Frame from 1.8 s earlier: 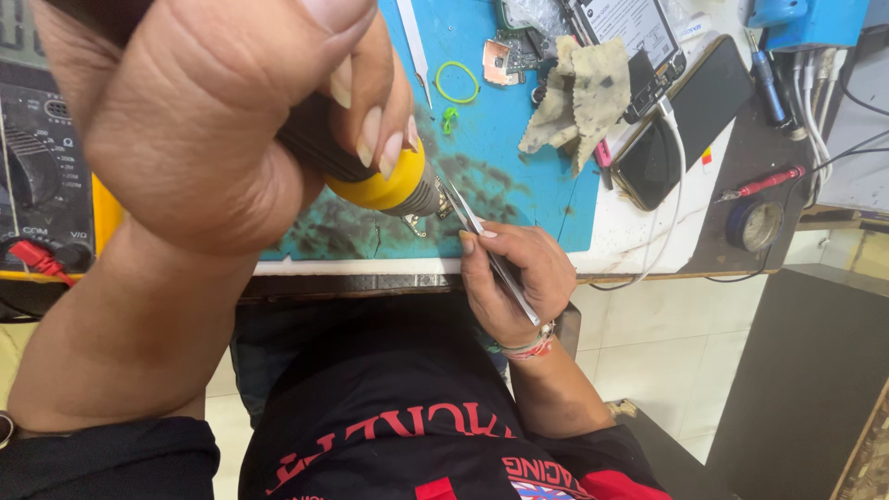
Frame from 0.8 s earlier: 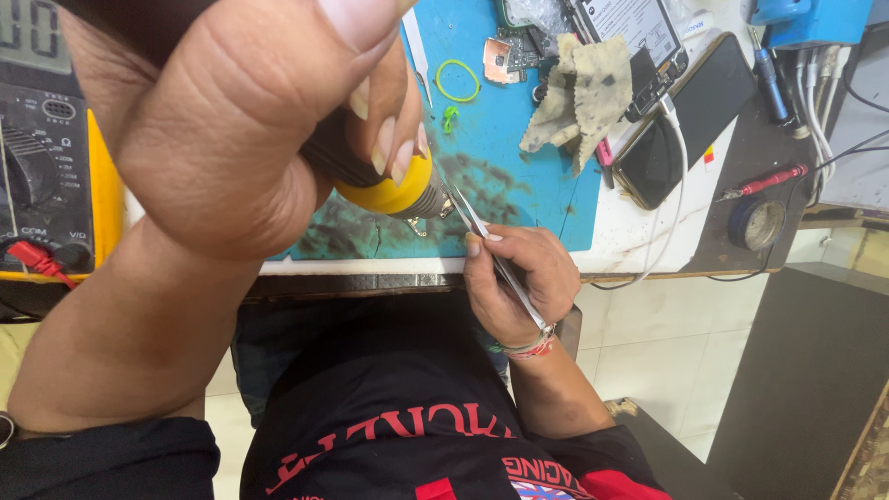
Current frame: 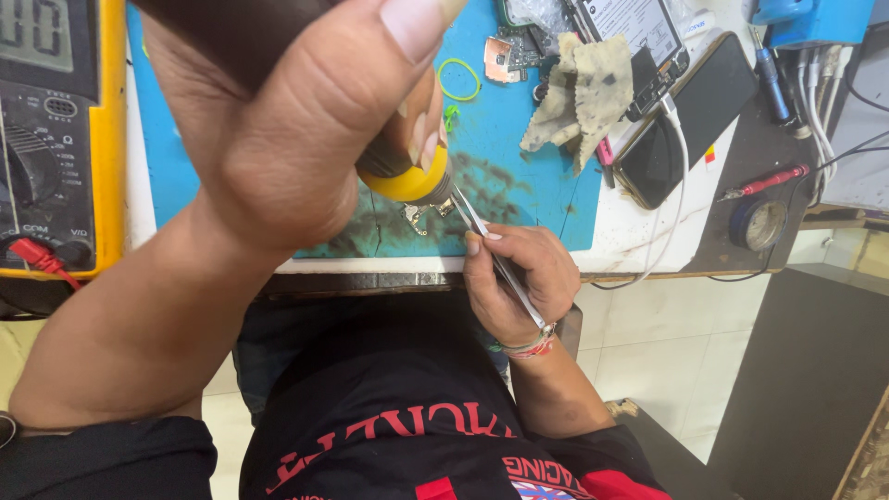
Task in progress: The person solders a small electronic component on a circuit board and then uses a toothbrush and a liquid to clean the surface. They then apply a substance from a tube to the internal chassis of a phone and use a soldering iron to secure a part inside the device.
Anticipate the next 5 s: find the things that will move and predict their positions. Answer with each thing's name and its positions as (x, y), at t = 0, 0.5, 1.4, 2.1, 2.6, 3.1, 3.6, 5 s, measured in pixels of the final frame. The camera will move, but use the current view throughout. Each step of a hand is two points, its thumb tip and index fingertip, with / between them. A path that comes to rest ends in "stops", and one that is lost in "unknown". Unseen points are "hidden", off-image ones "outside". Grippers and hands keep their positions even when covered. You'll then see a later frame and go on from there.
left hand: (398, 27)/(400, 96) (402, 44)/(414, 95) (411, 39)/(414, 95) (406, 37)/(406, 106) (406, 39)/(404, 96) (407, 35)/(413, 90) (404, 32)/(410, 95) (440, 46)/(417, 124)

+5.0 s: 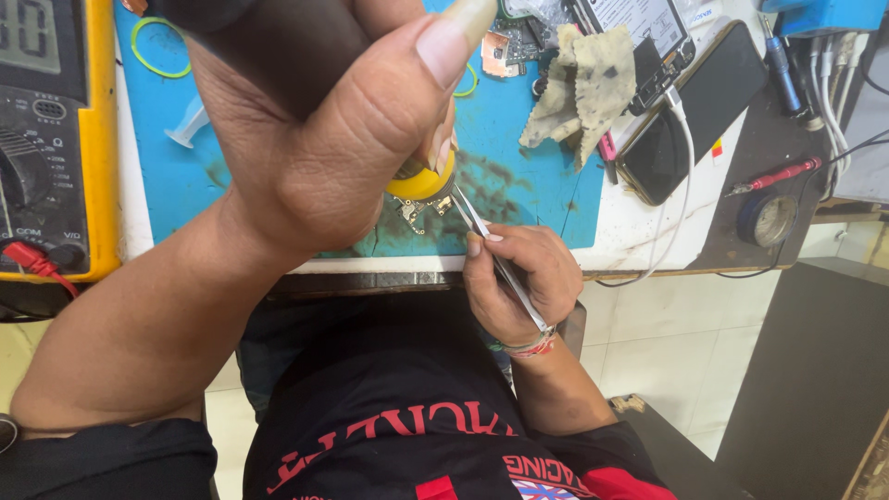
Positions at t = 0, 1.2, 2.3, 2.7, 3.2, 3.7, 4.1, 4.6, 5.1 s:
black and yellow hot air gun: (336, 97) (324, 88) (329, 86) (338, 112) outside hidden hidden hidden hidden
metal tweezers: (497, 257) (497, 258) (498, 257) (502, 257) (507, 261) (505, 266) (504, 273) (473, 258) (455, 314)
white magnifying loupe: hidden hidden hidden hidden (265, 143) (265, 143) (265, 143) (271, 163) (290, 154)
left hand: (438, 44)/(415, 123) (400, 29)/(419, 89) (402, 18)/(412, 99) (346, 1)/(363, 87) outside unknown
right hand: (474, 232)/(496, 236) (474, 232)/(496, 237) (475, 231)/(496, 236) (478, 230)/(501, 237) (484, 235)/(500, 237) (478, 242)/(497, 243) (477, 245)/(498, 249) (451, 259)/(457, 249) (434, 278)/(433, 260)

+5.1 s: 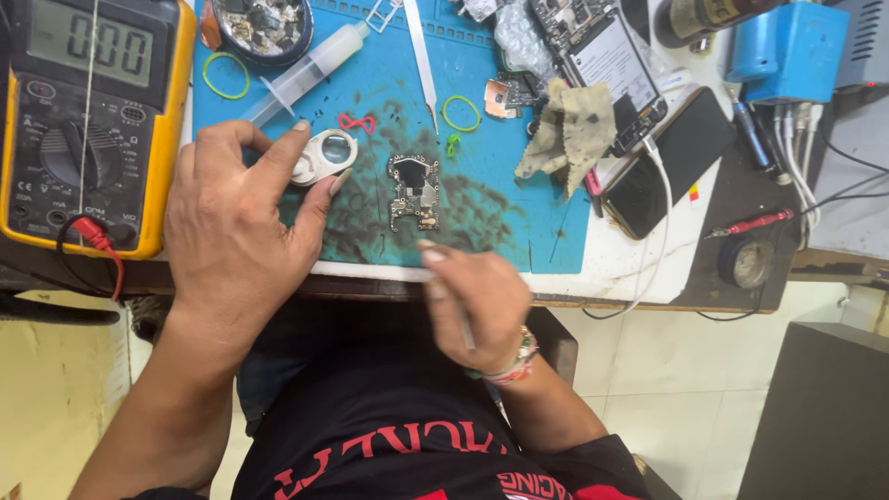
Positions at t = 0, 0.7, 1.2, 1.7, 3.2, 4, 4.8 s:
metal tweezers: (453, 303) (510, 251) (513, 269) (508, 274) (501, 274) (518, 267) (519, 196)
white magnifying loupe: (322, 157) (425, 228) (430, 226) (430, 229) (432, 228) (427, 233) (409, 236)
left hand: (329, 185)/(299, 131) (422, 246)/(414, 202) (429, 243)/(415, 202) (429, 243)/(414, 207) (434, 246)/(414, 207) (429, 250)/(414, 206) (412, 256)/(402, 212)
right hand: (435, 272)/(436, 252) (493, 238)/(505, 216) (490, 249)/(506, 233) (480, 252)/(498, 239) (472, 252)/(492, 239) (498, 246)/(513, 226) (432, 111)/(453, 90)

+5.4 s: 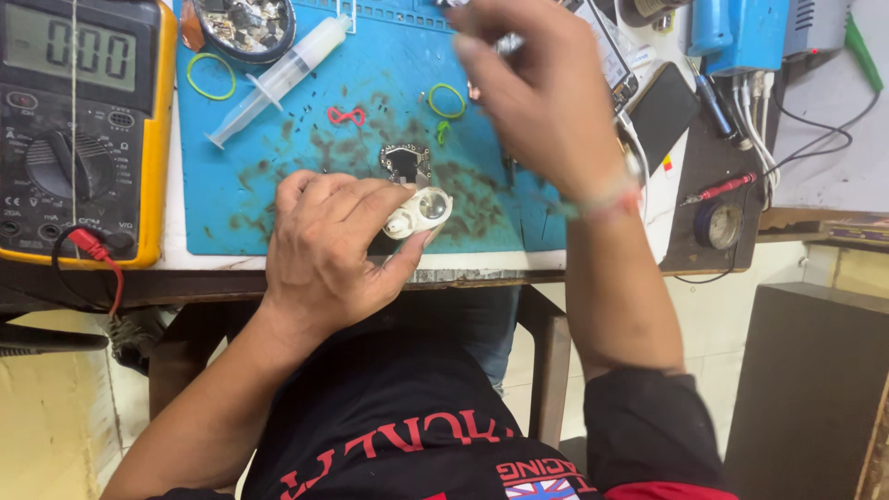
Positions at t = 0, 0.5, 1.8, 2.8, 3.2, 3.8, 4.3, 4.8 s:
white magnifying loupe: (418, 214) (410, 202) (433, 225) stops
metal scalpel: (512, 168) (571, 237) (520, 247) (528, 246) stops
left hand: (422, 232)/(412, 191) (417, 218)/(401, 174) (435, 233)/(423, 189) (441, 236)/(424, 194) stops
right hand: (465, 56)/(468, 35) (523, 232)/(523, 220) (487, 229)/(500, 214) (479, 223)/(491, 213) stops

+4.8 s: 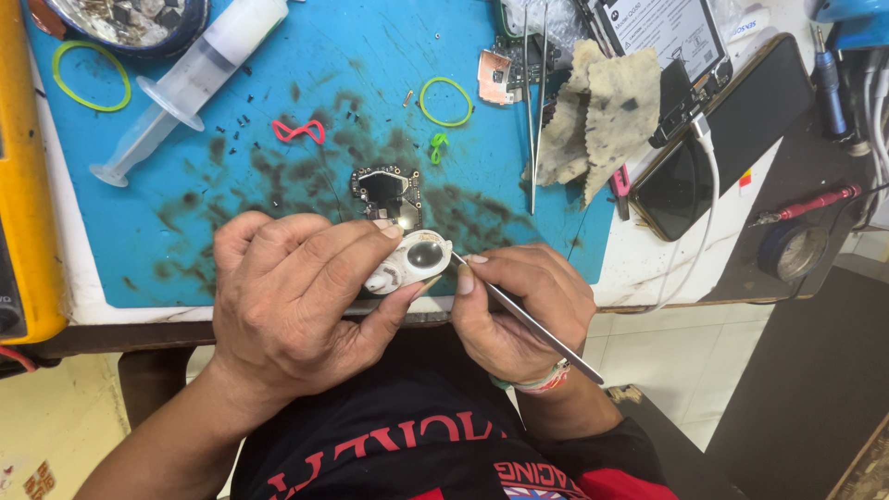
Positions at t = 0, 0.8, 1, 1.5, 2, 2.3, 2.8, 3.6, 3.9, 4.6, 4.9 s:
white magnifying loupe: (410, 261) (411, 261) (412, 259) (404, 283) (394, 327) (360, 299) (153, 264) stops
metal scalpel: (525, 317) (524, 316) (524, 315) (546, 328) (608, 274) stops
stained beige cloth: (601, 117) (601, 117) (601, 117) (601, 117) (601, 117) (601, 117) (601, 117) (719, 16) (739, 11) stops
left hand: (415, 281)/(393, 227) (415, 280)/(392, 226) (415, 280)/(393, 226) (406, 279)/(386, 233) (401, 286)/(382, 241) (375, 266)/(343, 218) (366, 282)/(362, 177) (374, 262)/(348, 168) (376, 264)/(348, 170) (386, 264)/(327, 160) (391, 264)/(334, 165)
right hand: (466, 265)/(482, 259) (467, 264)/(483, 258) (467, 264)/(483, 259) (492, 243)/(510, 216) (524, 267)/(558, 254) (559, 261)/(585, 248) (548, 220)/(596, 191) (561, 195)/(586, 183) (455, 234)/(466, 229) (447, 239)/(457, 236) (446, 241)/(456, 235)

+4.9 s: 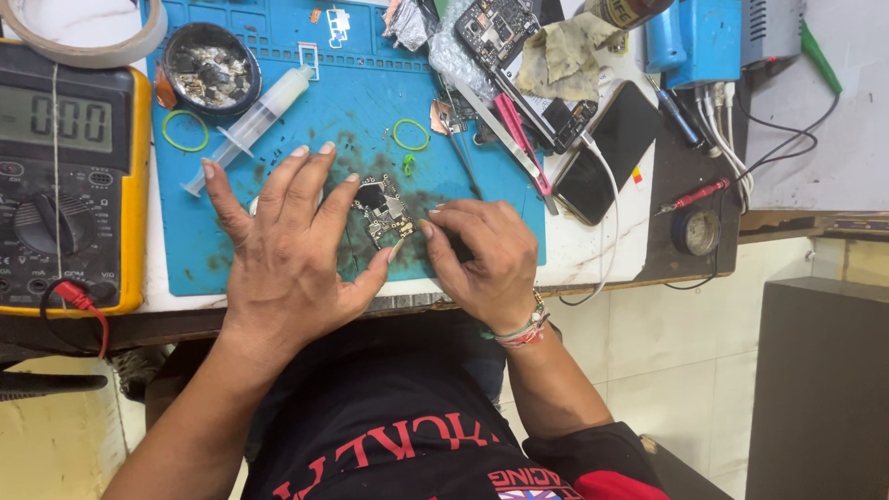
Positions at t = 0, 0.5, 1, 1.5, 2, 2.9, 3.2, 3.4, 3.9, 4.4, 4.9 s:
stained beige cloth: (563, 58) (563, 58) (563, 58) (583, 33) (585, 42) hidden hidden hidden hidden hidden hidden
opened phone chassis with battery: (526, 67) (526, 67) (526, 67) (552, 39) (581, 93) stops
pink and white toothbrush: hidden hidden hidden hidden hidden (525, 146) (506, 188) (454, 228) (438, 245) (432, 238) (440, 244)
pink utility knife: (521, 140) (521, 140) (521, 140) (521, 140) (501, 119) (524, 165) stops
bubble wrap sheet: (454, 54) (454, 54) (454, 54) (499, 41) (561, 34) stops
right hand: (429, 226)/(435, 216) (428, 226)/(436, 218) (531, 138)/(553, 100) (567, 85)/(587, 71) (493, 151)/(483, 123) (561, 157)/(579, 136) (501, 206)/(504, 181) (462, 241)/(448, 208) (456, 271)/(430, 222) (447, 269)/(423, 212) (454, 281)/(430, 218)

